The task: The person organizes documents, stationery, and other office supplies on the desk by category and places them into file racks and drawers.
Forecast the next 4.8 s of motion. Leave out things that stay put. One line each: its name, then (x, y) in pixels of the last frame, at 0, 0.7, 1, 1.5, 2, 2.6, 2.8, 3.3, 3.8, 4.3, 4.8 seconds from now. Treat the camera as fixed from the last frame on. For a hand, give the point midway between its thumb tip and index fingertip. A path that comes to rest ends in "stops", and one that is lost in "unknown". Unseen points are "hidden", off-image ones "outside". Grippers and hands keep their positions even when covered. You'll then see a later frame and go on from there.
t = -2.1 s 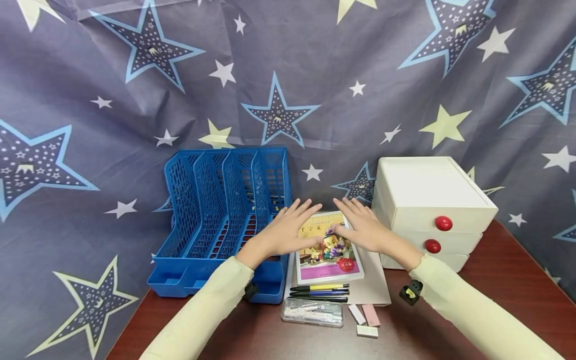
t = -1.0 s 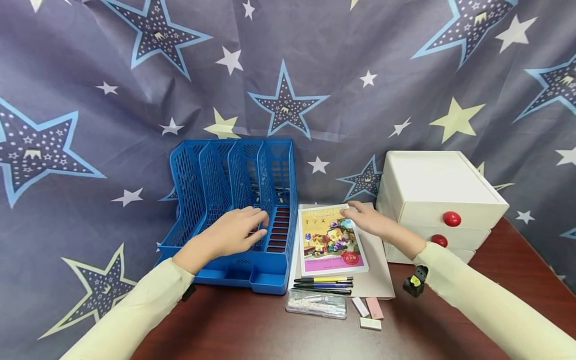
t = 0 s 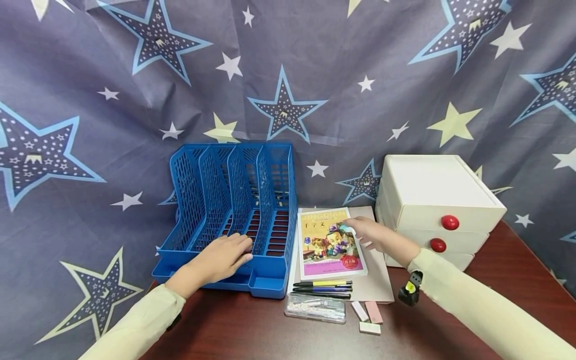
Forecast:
right hand: (341, 223) (344, 229) (346, 231) (348, 230) (342, 241) (340, 244) (340, 243) (341, 243) (342, 243) (346, 240) (340, 241)

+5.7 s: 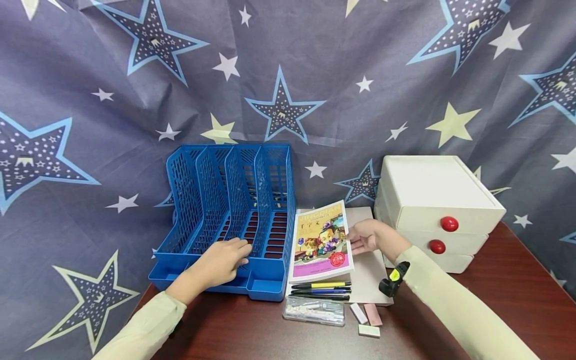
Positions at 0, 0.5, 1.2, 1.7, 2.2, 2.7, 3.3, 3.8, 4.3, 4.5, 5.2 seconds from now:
colorful illustrated book: (322, 241) (321, 241) (325, 226) (323, 215) (323, 207) (324, 200) (328, 173) (322, 160) (312, 157) (310, 157) (295, 163)
right hand: (335, 238) (335, 231) (343, 223) (342, 215) (343, 210) (345, 204) (349, 185) (343, 173) (333, 168) (329, 167) (312, 171)

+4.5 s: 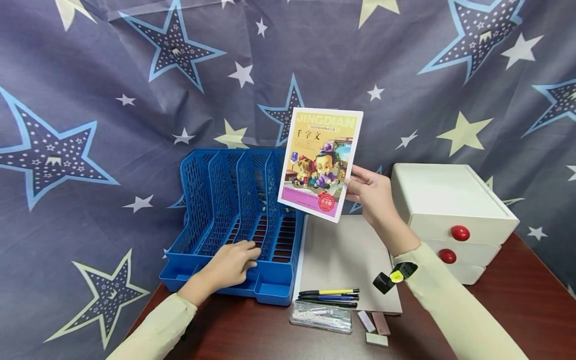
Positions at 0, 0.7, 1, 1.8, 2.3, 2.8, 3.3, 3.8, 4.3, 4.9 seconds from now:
colorful illustrated book: (320, 163) (305, 168) (298, 174) (292, 178) (291, 179) (285, 185) (281, 186) (278, 187) (273, 192) (274, 201)
right hand: (339, 173) (321, 176) (315, 181) (307, 183) (300, 186) (287, 198) (279, 203) (274, 206) (269, 210) (268, 219)

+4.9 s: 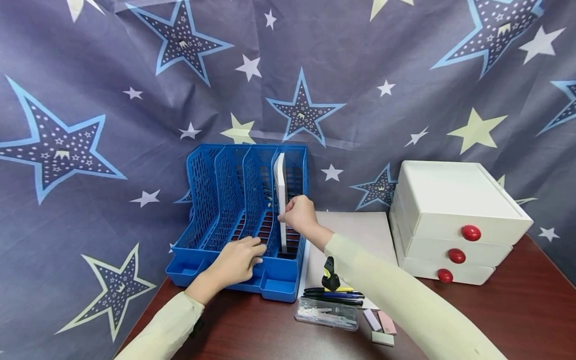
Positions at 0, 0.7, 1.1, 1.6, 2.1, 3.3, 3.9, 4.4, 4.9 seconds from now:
right hand: (275, 216) (267, 218) (265, 217) (267, 217) (272, 215) (310, 240) (323, 266) (333, 268) (350, 261)

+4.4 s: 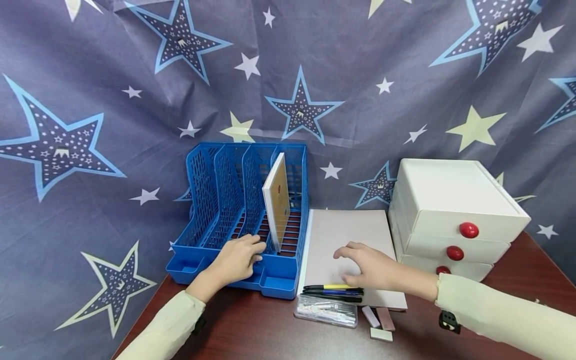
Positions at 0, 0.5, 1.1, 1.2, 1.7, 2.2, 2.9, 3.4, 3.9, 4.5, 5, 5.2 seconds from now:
pale pink document folder: (346, 253) (346, 253) (346, 253) (346, 253) (346, 253) (346, 253) (356, 237) (356, 235) (354, 229) (351, 227) stops
right hand: (332, 265) (349, 258) (368, 266) (372, 267) (384, 272) (386, 269) (385, 267) (384, 269) (380, 261) (376, 254) (380, 253) (382, 253)

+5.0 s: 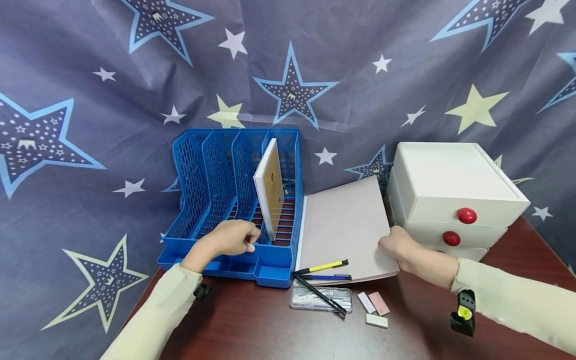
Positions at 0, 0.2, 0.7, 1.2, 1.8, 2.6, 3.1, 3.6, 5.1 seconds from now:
pale pink document folder: (346, 230) (347, 229) (347, 227) (347, 221) (351, 211) (360, 197) (353, 200) (350, 211) (361, 161)
right hand: (376, 240) (378, 239) (380, 235) (378, 225) (382, 213) (393, 206) (383, 209) (373, 210) (394, 192)

